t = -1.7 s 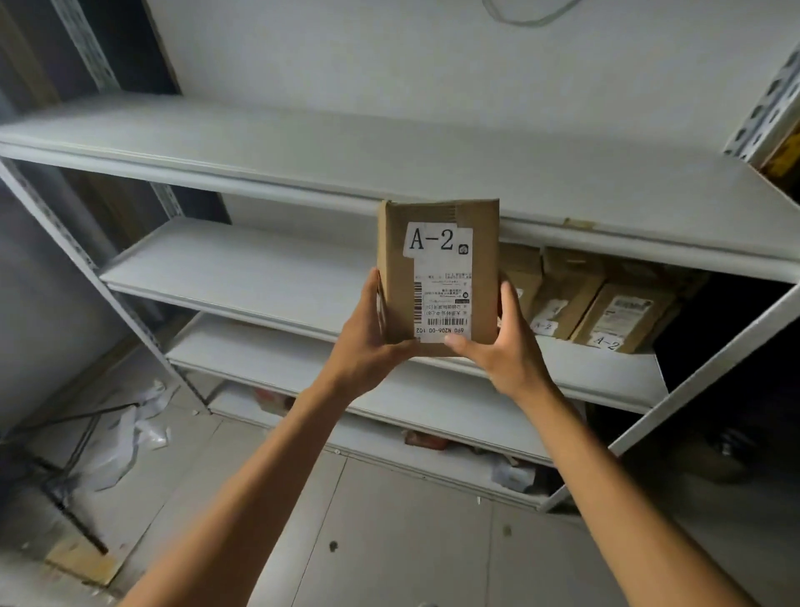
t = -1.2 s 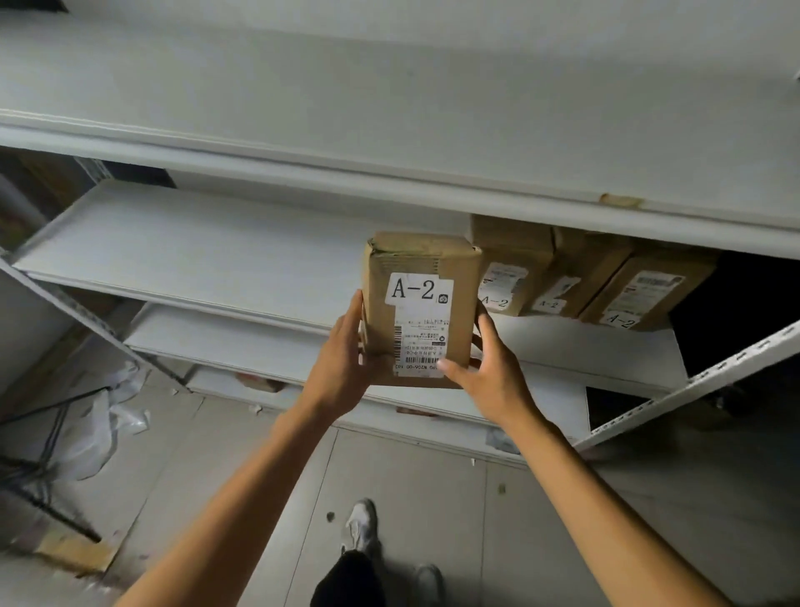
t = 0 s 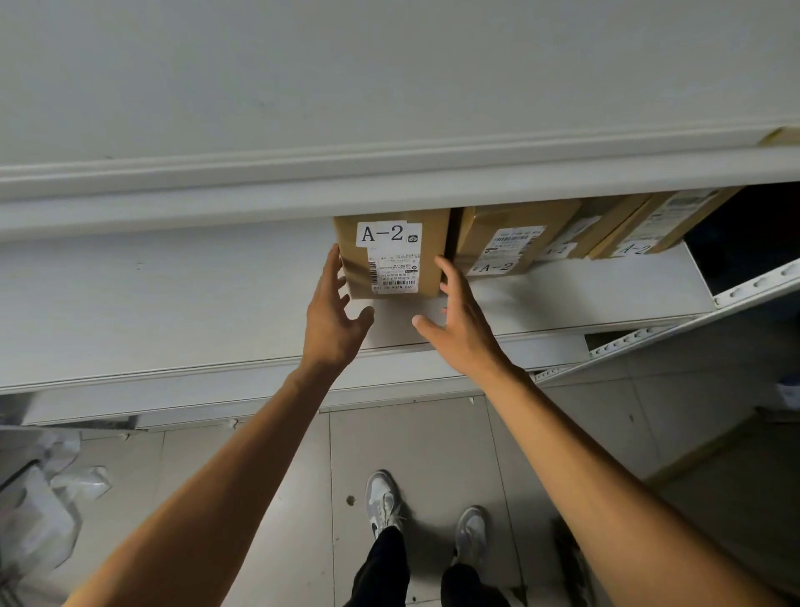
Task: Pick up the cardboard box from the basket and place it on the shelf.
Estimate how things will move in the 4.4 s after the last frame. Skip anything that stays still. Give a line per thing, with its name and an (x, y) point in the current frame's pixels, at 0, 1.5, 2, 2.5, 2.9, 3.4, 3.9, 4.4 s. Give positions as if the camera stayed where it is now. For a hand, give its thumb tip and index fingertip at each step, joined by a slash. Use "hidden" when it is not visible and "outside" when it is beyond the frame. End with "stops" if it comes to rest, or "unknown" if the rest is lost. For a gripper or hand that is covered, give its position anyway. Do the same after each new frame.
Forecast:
cardboard box with A-2 at top of label: (392, 254) (413, 298) stops
left hand: (370, 309)/(337, 247) (254, 540)/(180, 510) outside unknown
right hand: (415, 316)/(437, 257) (287, 476)/(232, 417) outside outside unknown

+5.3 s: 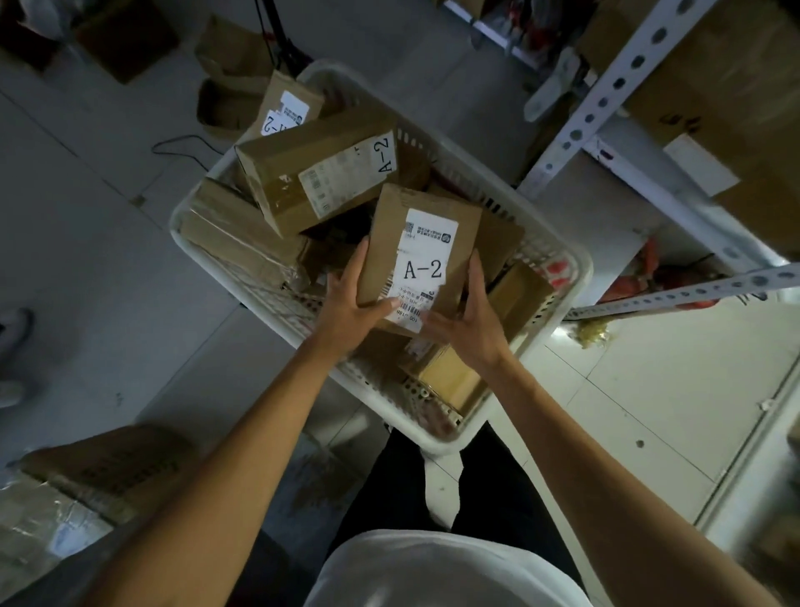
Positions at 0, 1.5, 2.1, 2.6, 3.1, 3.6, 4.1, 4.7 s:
cardboard box with A-2 in middle of label: (419, 260) outside outside outside outside outside outside outside
left hand: (396, 301)/(362, 240) outside outside outside outside outside outside outside
right hand: (423, 315)/(455, 243) outside outside outside outside outside outside outside

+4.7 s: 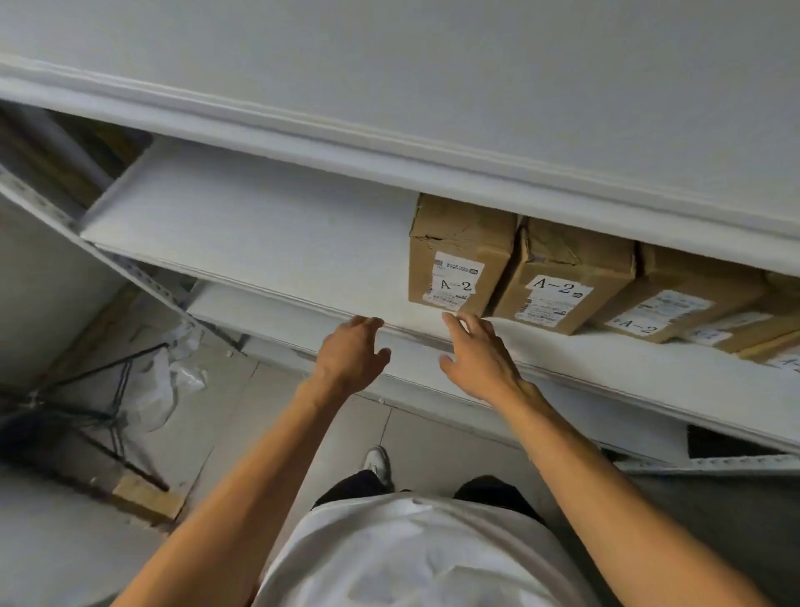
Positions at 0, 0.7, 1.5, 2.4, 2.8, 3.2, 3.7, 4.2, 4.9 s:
left hand: (387, 348)/(379, 319) outside unknown
right hand: (440, 354)/(446, 314) (316, 594)/(272, 545) unknown

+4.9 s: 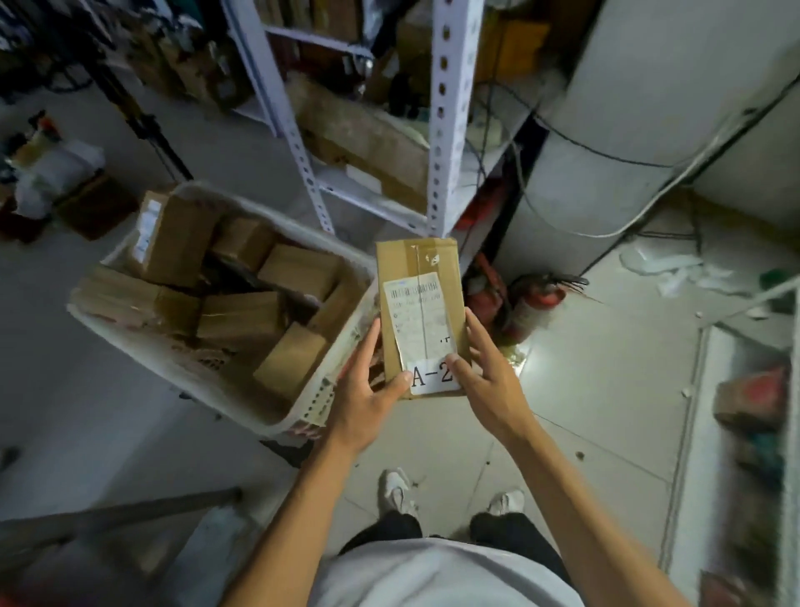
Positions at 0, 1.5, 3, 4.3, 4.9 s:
narrow taped cardboard box labeled A-2: (422, 318) outside outside outside outside
left hand: (413, 370)/(384, 310) outside outside outside outside
right hand: (449, 353)/(462, 303) outside outside outside outside

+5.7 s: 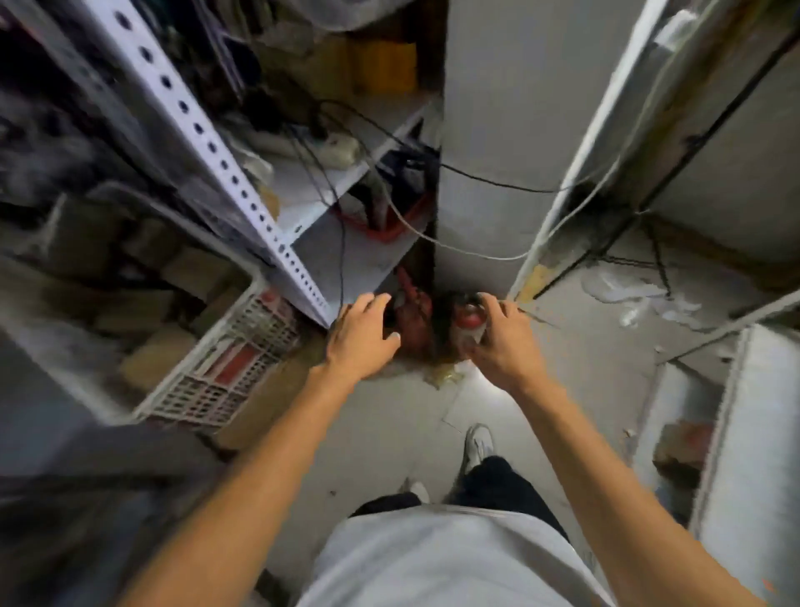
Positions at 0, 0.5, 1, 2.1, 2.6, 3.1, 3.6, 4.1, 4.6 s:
cardboard box labeled A-1: (156, 357) (156, 357) (156, 357) (150, 351) (111, 334) (107, 344) (109, 359) (117, 347) (111, 348)
left hand: (395, 334)/(383, 295) (212, 360)/(181, 345) (160, 372)/(130, 368) (140, 359)/(122, 365) (91, 337)/(70, 339) (106, 374)/(78, 382) (128, 393)/(61, 358) (127, 376)/(77, 340) (128, 369)/(86, 348)
right hand: (464, 337)/(476, 301) (248, 329)/(231, 297) (187, 335)/(176, 312) (146, 346)/(171, 332) (113, 331)/(142, 308) (117, 350)/(144, 315) (140, 393)/(160, 344) (155, 376)/(180, 374) (111, 398)/(163, 359)

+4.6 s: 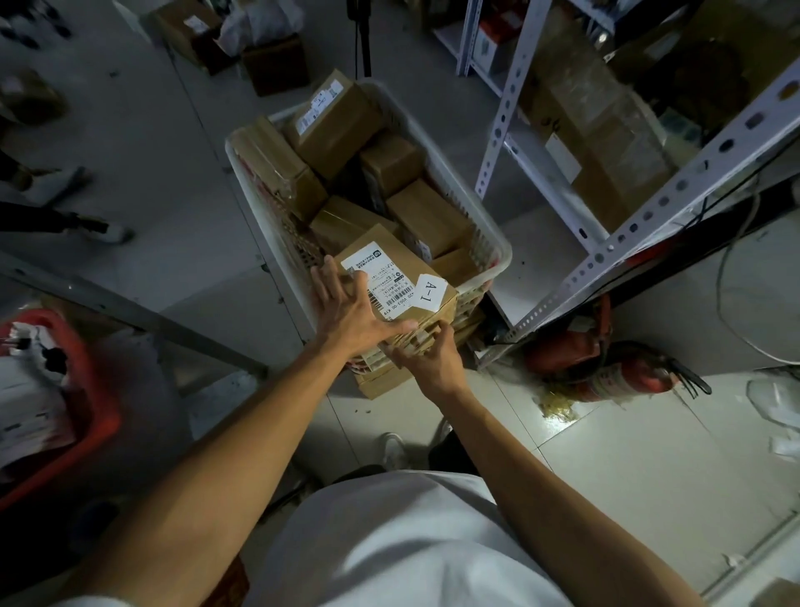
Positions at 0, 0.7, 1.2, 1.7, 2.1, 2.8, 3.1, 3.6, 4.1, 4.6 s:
cardboard box labeled A-1: (394, 288) (422, 298) (430, 307) (484, 357) (769, 510) hidden hidden hidden hidden hidden
left hand: (414, 324)/(357, 271) (395, 323)/(358, 260) (415, 335)/(384, 297) (463, 375)/(444, 328) (714, 512)/(728, 435) unknown
right hand: (389, 345)/(430, 320) (454, 313)/(469, 292) (417, 333)/(461, 292) (465, 382)/(509, 359) (700, 503)/(782, 535) unknown

